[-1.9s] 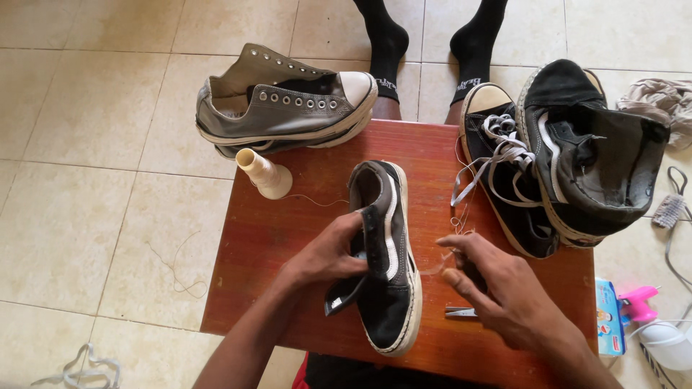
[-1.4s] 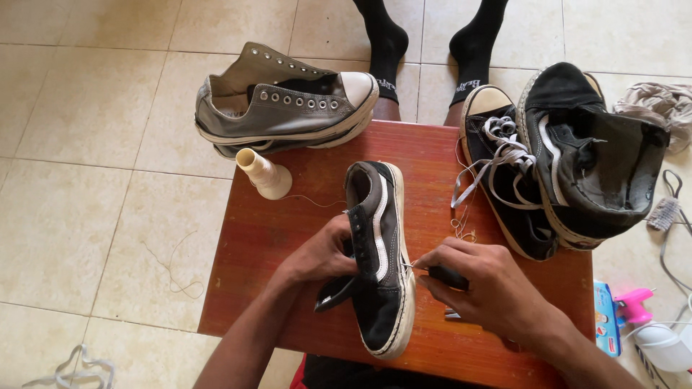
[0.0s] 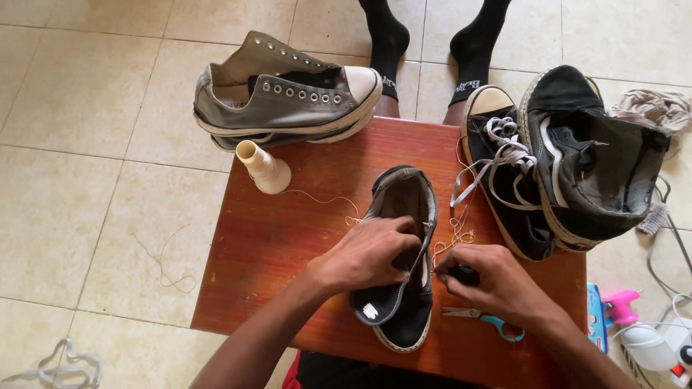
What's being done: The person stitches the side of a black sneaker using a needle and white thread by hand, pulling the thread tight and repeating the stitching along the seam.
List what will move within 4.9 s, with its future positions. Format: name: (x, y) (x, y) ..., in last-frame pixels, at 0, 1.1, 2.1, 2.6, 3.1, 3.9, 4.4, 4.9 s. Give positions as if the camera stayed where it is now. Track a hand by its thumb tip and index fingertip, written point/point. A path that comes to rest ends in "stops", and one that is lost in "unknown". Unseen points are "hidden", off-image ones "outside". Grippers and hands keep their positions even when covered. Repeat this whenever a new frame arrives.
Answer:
white sewing thread: (451, 238) (456, 236) (461, 239) (467, 243) (459, 237) stops
left hand: (408, 273)/(406, 257) (396, 249)/(394, 254) (378, 256)/(375, 262) (420, 277)/(417, 273) (407, 255)/(406, 254) (418, 260)/(407, 264) (420, 268)/(403, 264) (401, 262)/(410, 255)

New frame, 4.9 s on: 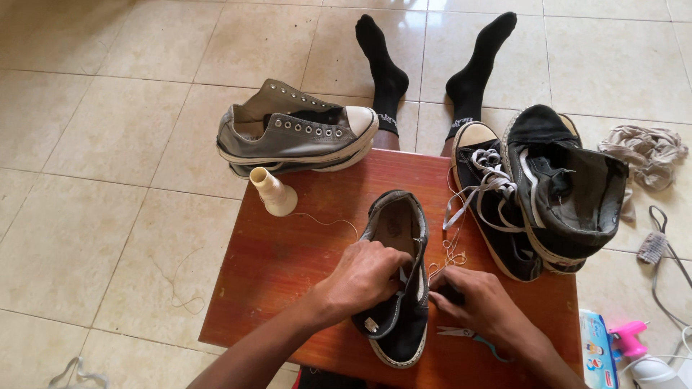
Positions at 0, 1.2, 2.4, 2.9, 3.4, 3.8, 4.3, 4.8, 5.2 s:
black low-top sneaker with white side stripe: (399, 279) (399, 279) (391, 275) (385, 276) (396, 276) (400, 276) (400, 282) stops
black-handled stitching awl: (450, 294) (461, 296) (481, 279) (449, 291) (516, 262) (573, 244) (581, 235) (591, 239) (583, 246)
white sewing thread: (448, 256) (444, 265) (437, 279) (436, 260) (452, 269) (483, 259) (493, 256) (503, 246) (501, 247)
left hand: (397, 280)/(406, 274) (396, 273)/(396, 275) (381, 271)/(384, 271) (378, 276)/(380, 271) (389, 272)/(390, 271) (406, 235)/(397, 241) (455, 282)/(465, 273) (493, 223)/(482, 221) (469, 224)/(485, 178)
right hand: (429, 299)/(434, 295) (433, 299)/(437, 295) (448, 284)/(459, 276) (419, 294)/(418, 288) (487, 258)/(498, 271) (536, 227)/(545, 241) (545, 213)/(552, 234) (560, 218)/(561, 234) (542, 227)/(548, 235)

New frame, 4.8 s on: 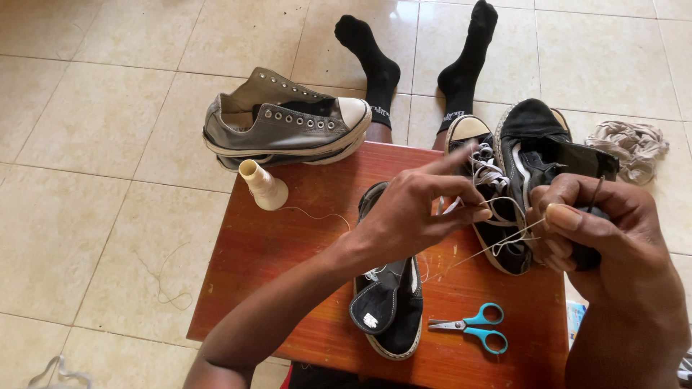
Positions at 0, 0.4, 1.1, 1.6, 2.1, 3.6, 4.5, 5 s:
black low-top sneaker with white side stripe: (393, 276) (393, 276) (395, 270) (393, 271) (388, 271) (372, 273) (364, 272) (362, 272)
black-handled stitching awl: (586, 233) (575, 241) (450, 277) (457, 288) (460, 291) (470, 308) (469, 292) (453, 276)
white sewing thread: (497, 241) (493, 241) (429, 268) (435, 279) (408, 276) (422, 305) (414, 287) (408, 259)
left hand: (487, 218)/(476, 215) (461, 218)/(478, 171) (387, 256)/(390, 261) (386, 262)/(393, 266) (303, 232)/(304, 213) (368, 270)/(367, 274) (362, 260)/(348, 263) (358, 265)/(350, 264)
right hand: (556, 212)/(556, 228) (536, 222)/(540, 229) (431, 283)/(440, 277) (436, 299)/(453, 295) (444, 302)/(451, 301) (436, 332)/(449, 330) (434, 308)/(447, 309) (431, 278)/(422, 251)

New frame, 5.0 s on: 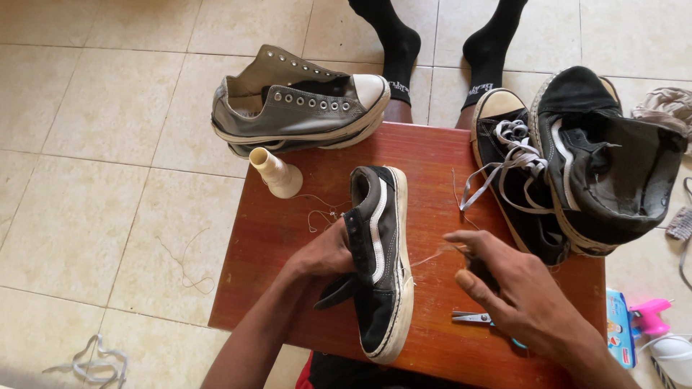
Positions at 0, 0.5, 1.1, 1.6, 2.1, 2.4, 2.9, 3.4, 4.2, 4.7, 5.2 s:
black low-top sneaker with white side stripe: (382, 265) (384, 264) (384, 265) (410, 267) (411, 267) (410, 267) (410, 268) (416, 274) (412, 271) stops
black-handled stitching awl: (481, 271) (445, 273) (445, 274) (472, 275) (466, 275) (458, 272) (462, 278) stops
white sewing thread: (431, 257) (321, 221) (321, 221) (321, 221) (332, 221) (330, 223) (334, 221) (371, 219) (364, 219) stops
left hand: (377, 258)/(369, 256) (386, 263)/(364, 254) (389, 263)/(371, 257) (418, 276)/(416, 257) (423, 274)/(417, 259) (425, 272)/(421, 257) (408, 276)/(400, 278) (420, 289)/(420, 283) (417, 265)/(415, 267) (421, 274)/(417, 266) (413, 271)/(414, 258)
right hand: (457, 274)/(446, 243) (423, 284)/(418, 268) (421, 283)/(418, 271) (450, 282)/(446, 278) (446, 280)/(440, 277) (440, 279)/(441, 277) (444, 285)/(448, 281) (443, 286)/(452, 280) (444, 283)/(452, 282) (444, 285)/(449, 283) (442, 282)/(454, 281)

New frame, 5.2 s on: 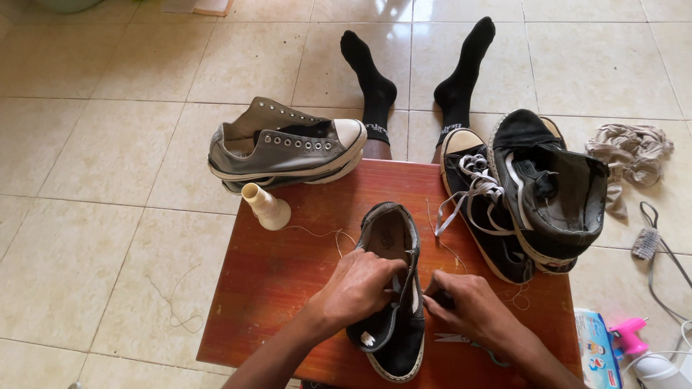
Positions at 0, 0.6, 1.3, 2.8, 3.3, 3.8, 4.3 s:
black-handled stitching awl: (442, 299) (470, 293) (467, 295) (475, 285) (454, 299) (457, 297) (477, 281)
white sewing thread: (342, 240) (436, 297) (432, 298) (429, 292) (424, 298) (428, 297) (438, 294)
left hand: (395, 293)/(395, 281) (395, 287)/(403, 281) (395, 286)/(400, 266) (386, 281)/(387, 270) (386, 284)/(386, 272) (386, 286)/(397, 261) (398, 284)/(404, 263)
right hand: (423, 304)/(434, 302) (439, 311)/(470, 300) (438, 303)/(439, 291) (444, 297)/(448, 291) (422, 306)/(415, 293) (436, 300)/(438, 301) (455, 287)/(462, 295)

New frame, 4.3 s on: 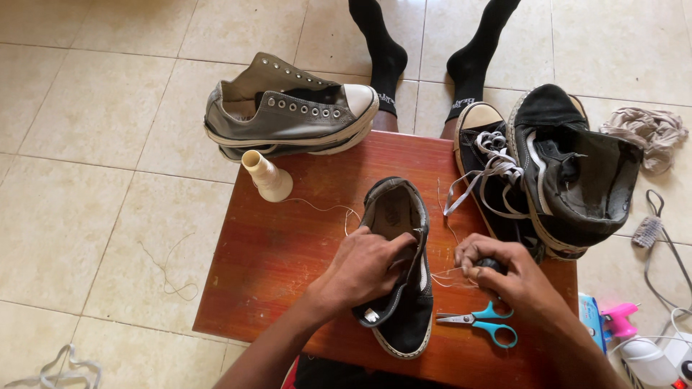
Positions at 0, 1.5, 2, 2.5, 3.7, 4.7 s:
black-handled stitching awl: (489, 266) (489, 259) (628, 269) (560, 214) (468, 280) (470, 287)
white sewing thread: (448, 278) (450, 252) (516, 207) (475, 200) (443, 274) (443, 267)
left hand: (403, 265)/(411, 243) (489, 213)/(488, 204) (441, 177)/(437, 176) (452, 162)/(449, 152) (399, 263)/(393, 267) (400, 272)/(401, 267)
right hand: (465, 271)/(471, 279) (448, 261)/(448, 263) (634, 240)/(614, 251) (515, 195)/(524, 181) (450, 290)/(462, 288) (450, 300)/(471, 297)

